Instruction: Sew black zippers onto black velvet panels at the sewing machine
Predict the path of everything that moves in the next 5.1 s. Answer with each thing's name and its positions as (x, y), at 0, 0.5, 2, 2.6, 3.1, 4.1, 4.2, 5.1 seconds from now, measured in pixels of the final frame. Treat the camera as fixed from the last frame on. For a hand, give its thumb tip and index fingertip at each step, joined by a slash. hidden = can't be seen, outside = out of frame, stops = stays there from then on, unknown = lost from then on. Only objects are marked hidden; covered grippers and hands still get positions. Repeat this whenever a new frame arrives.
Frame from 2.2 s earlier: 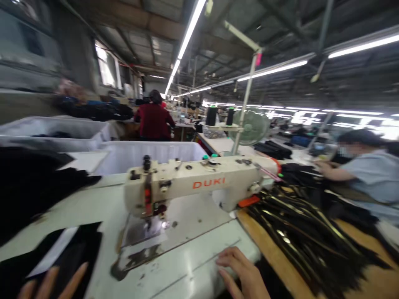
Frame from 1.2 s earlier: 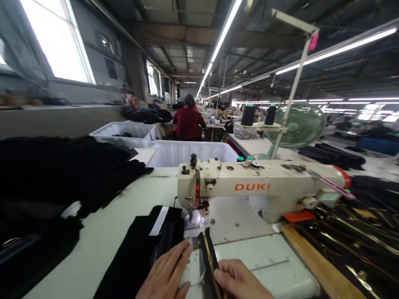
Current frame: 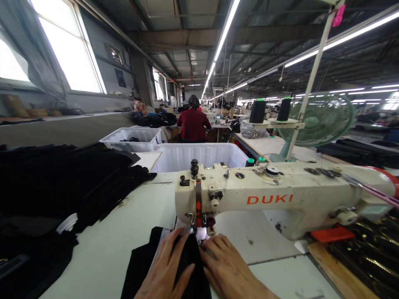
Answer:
black velvet panel with white label and gold hardware: (165, 267) hidden (160, 257) (159, 251) (158, 251) (144, 298) (143, 291) outside
black zipper with gold teeth: (206, 281) (203, 278) (202, 269) (200, 262) (200, 262) (232, 251) (219, 279) outside
right hand: (202, 269)/(195, 256) (198, 272)/(194, 252) (200, 262)/(194, 245) (200, 248)/(195, 235) (202, 249)/(194, 236) (248, 254)/(244, 272) (232, 287)/(232, 298) outside

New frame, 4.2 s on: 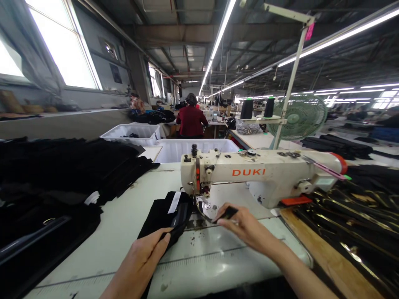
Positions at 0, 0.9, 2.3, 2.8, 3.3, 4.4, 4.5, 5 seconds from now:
black velvet panel with white label and gold hardware: (162, 226) (163, 246) hidden hidden (168, 214) (171, 225) (170, 226) (165, 222)
black zipper with gold teeth: (212, 219) (200, 244) (200, 227) (198, 217) (199, 217) (200, 232) (200, 231) (199, 225)
left hand: (171, 234)/(178, 230) (181, 281)/(202, 261) unknown
right hand: (220, 221)/(220, 230) (205, 280)/(196, 279) (212, 226)/(196, 219) (207, 214)/(195, 208) (205, 208)/(199, 205) (205, 202)/(201, 200) (204, 201)/(200, 199) (206, 213)/(200, 209)

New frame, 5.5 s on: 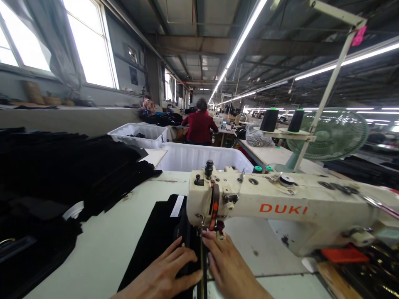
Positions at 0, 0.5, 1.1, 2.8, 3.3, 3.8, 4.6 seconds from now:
black velvet panel with white label and gold hardware: (163, 245) (167, 231) (168, 220) hidden (245, 258) (246, 256) (243, 255)
black zipper with gold teeth: (203, 256) (203, 248) (202, 235) hidden (203, 259) (204, 256) (204, 253)
left hand: outside/(212, 276) (195, 293)/(209, 252) (193, 289)/(206, 243) (98, 193)/(100, 185) (93, 191)/(87, 189) unknown
right hand: (214, 257)/(201, 241) (216, 265)/(202, 261) (214, 258)/(199, 243) unknown

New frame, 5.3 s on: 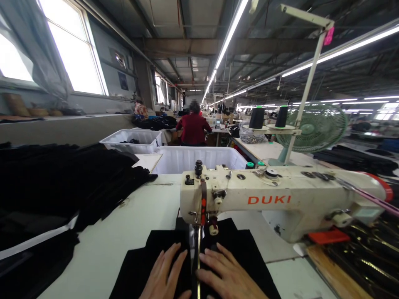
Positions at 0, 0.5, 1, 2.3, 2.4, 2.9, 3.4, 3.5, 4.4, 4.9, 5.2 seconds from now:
black velvet panel with white label and gold hardware: (237, 259) (236, 257) (236, 256) (235, 252) (235, 252) (233, 244) (233, 245) (235, 254) (248, 283) (249, 295) (249, 294)
black zipper with gold teeth: (198, 262) (199, 263) (199, 262) (199, 258) (199, 258) (199, 252) (199, 253) (200, 261) (203, 289) (201, 298) (203, 292)
plain black velvet panel: hidden (158, 263) (158, 261) (159, 256) (160, 256) (161, 247) (161, 249) (158, 259) outside outside outside
right hand: outside/(196, 275) (203, 287)/(194, 266) (202, 290)/(196, 269) (206, 284)/(197, 269) (208, 269)/(200, 256) (207, 251)/(197, 235) (204, 249)/(196, 233) (204, 251)/(196, 235) outside outside outside

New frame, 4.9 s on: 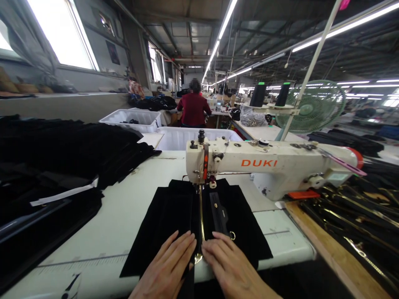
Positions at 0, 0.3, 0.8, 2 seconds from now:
left hand: (184, 261)/(198, 242) (179, 263)/(199, 243) (177, 263)/(202, 243) (197, 261)/(208, 246)
right hand: (211, 261)/(198, 252) (197, 259)/(204, 247) (201, 269)/(196, 250) (212, 260)/(200, 245)

